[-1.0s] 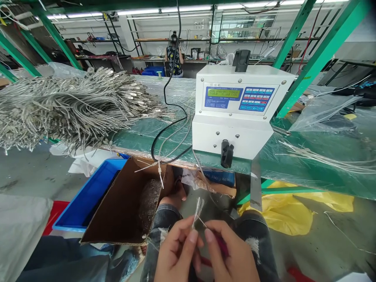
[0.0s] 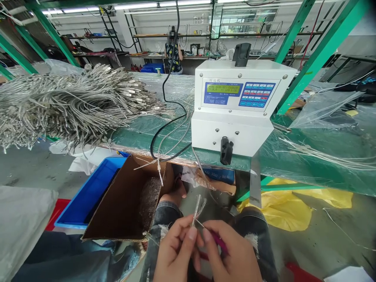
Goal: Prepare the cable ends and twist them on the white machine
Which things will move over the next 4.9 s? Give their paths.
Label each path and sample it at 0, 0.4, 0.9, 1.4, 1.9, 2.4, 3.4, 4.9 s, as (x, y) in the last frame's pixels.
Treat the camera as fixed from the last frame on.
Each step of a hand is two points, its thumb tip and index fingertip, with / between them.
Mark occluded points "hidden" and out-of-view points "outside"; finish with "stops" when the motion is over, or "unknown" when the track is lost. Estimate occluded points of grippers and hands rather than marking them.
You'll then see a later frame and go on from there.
silver braided cable: (194, 219) (198, 226) (193, 220) (193, 220) (193, 221) (194, 222) (195, 228) (199, 230)
pink-handled pick: (215, 237) (226, 224) (215, 242) (215, 241) (215, 241) (216, 241) hidden (229, 230)
left hand: (197, 225)/(200, 221) (200, 230)/(202, 229) (196, 225)/(199, 224) (195, 225)/(198, 223) (195, 226)/(198, 223) (195, 228)/(199, 225) (197, 230)/(200, 233) (200, 232)/(202, 238)
right hand: (207, 231)/(199, 234) (219, 219)/(213, 219) (207, 237)/(200, 239) (209, 235)/(201, 236) (208, 238)/(201, 239) (208, 235)/(202, 236) (241, 209)/(236, 211) (203, 225)/(215, 209)

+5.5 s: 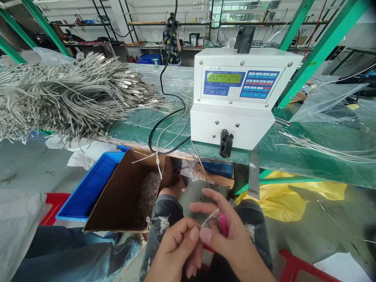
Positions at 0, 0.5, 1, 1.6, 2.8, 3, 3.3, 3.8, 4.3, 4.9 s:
silver braided cable: (200, 229) (202, 237) (196, 224) (203, 227) (195, 219) (193, 220) (170, 210) (182, 218) (188, 227) (175, 212)
pink-handled pick: (223, 224) (227, 220) (227, 226) (232, 223) (217, 217) (223, 218) (244, 226) (232, 229) (219, 232) (246, 229)
left hand: (198, 224)/(203, 242) (197, 235)/(202, 251) (191, 225)/(198, 233) (197, 230)/(203, 234) (193, 218)/(198, 212) (191, 218)/(198, 217) (167, 208)/(175, 210) (180, 215)/(187, 219) (183, 227)/(188, 220) (171, 210)/(174, 220)
right hand: (199, 228)/(203, 194) (200, 238)/(207, 201) (199, 220)/(207, 205) (208, 211)/(218, 196) (202, 211)/(200, 203) (206, 212)/(205, 205) (220, 215)/(222, 206) (193, 226)/(187, 218) (202, 222)/(197, 231) (226, 217)/(224, 221)

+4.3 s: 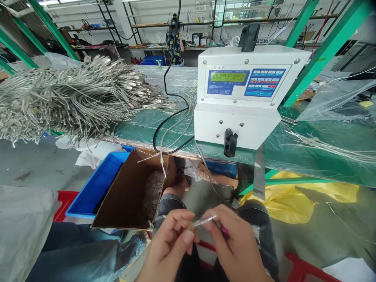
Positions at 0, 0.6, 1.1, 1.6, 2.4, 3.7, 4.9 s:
silver braided cable: (193, 226) (180, 211) (196, 223) (207, 231) (204, 217) (209, 217) (196, 218)
pink-handled pick: (224, 231) (252, 229) (227, 238) (237, 236) (247, 231) (241, 229) (228, 227)
left hand: (188, 225)/(192, 218) (176, 208)/(179, 218) (194, 218)/(197, 226) (200, 229)/(206, 232) (199, 214)/(201, 223) (206, 214)/(210, 216) (197, 217)/(200, 219)
right hand: (207, 220)/(202, 230) (230, 216)/(228, 221) (205, 224)/(200, 223) (213, 228)/(211, 236) (224, 220)/(224, 230) (217, 216)/(213, 225) (201, 216)/(202, 230)

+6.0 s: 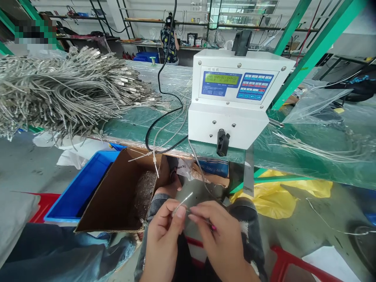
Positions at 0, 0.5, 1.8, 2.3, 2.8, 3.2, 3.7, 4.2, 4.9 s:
silver braided cable: (180, 204) (182, 205) (183, 199) (196, 212) (195, 213) (200, 218) (195, 206) (198, 210) (184, 201)
pink-handled pick: (214, 228) (213, 220) hidden (220, 229) (223, 226) (225, 219) (224, 236) (221, 220) (219, 236)
left hand: (183, 206)/(186, 218) (185, 205)/(187, 216) (184, 201)/(187, 201) (197, 213)/(196, 211) (194, 214)/(195, 213) (193, 217)/(200, 218) (195, 209)/(194, 210) (193, 213)/(199, 209) (184, 203)/(186, 203)
right hand: (195, 214)/(189, 215) (197, 207)/(201, 226) (217, 208)/(213, 206) (207, 211)/(201, 212) (204, 215)/(198, 219) (202, 214)/(205, 224) (207, 214)/(203, 208) (203, 209)/(200, 216) (201, 219)/(201, 208)

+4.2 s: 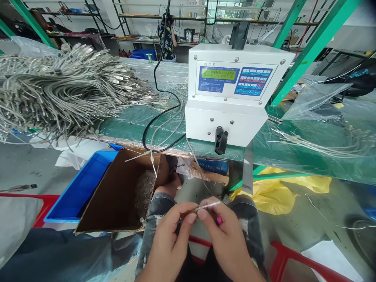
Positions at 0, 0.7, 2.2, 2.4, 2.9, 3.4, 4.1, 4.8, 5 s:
silver braided cable: (196, 210) (181, 201) (193, 204) (197, 206) (191, 201) (187, 200) (196, 208) (185, 202) (188, 204)
pink-handled pick: (219, 220) (218, 237) (220, 226) (227, 228) (225, 232) (232, 233) (219, 225) stops
left hand: (191, 214)/(197, 209) (181, 203)/(183, 203) (194, 205)/(196, 218) (196, 204)/(198, 216) (190, 202)/(192, 215) (187, 200)/(191, 214) (195, 206)/(197, 215) (182, 201)/(187, 208) (185, 204)/(190, 209)
right hand: (200, 209)/(198, 216) (199, 219)/(198, 208) (206, 212)/(206, 226) (212, 212)/(210, 228) (206, 214)/(204, 217) (211, 217)/(209, 209) (204, 211)/(207, 232) (204, 211)/(201, 218) (206, 208)/(206, 224)

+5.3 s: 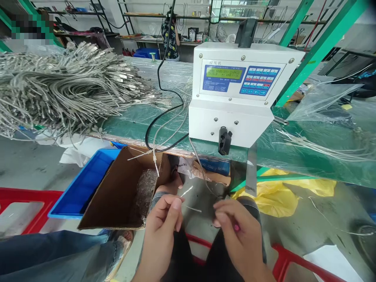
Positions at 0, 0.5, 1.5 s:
silver braided cable: (180, 197) (187, 204) (177, 196)
pink-handled pick: (237, 227) (220, 220) (235, 223)
left hand: (177, 199)/(182, 211) (184, 204)/(188, 212) (174, 196)/(179, 211)
right hand: (218, 210)/(215, 218) (201, 208)/(201, 219) (209, 213)/(209, 215)

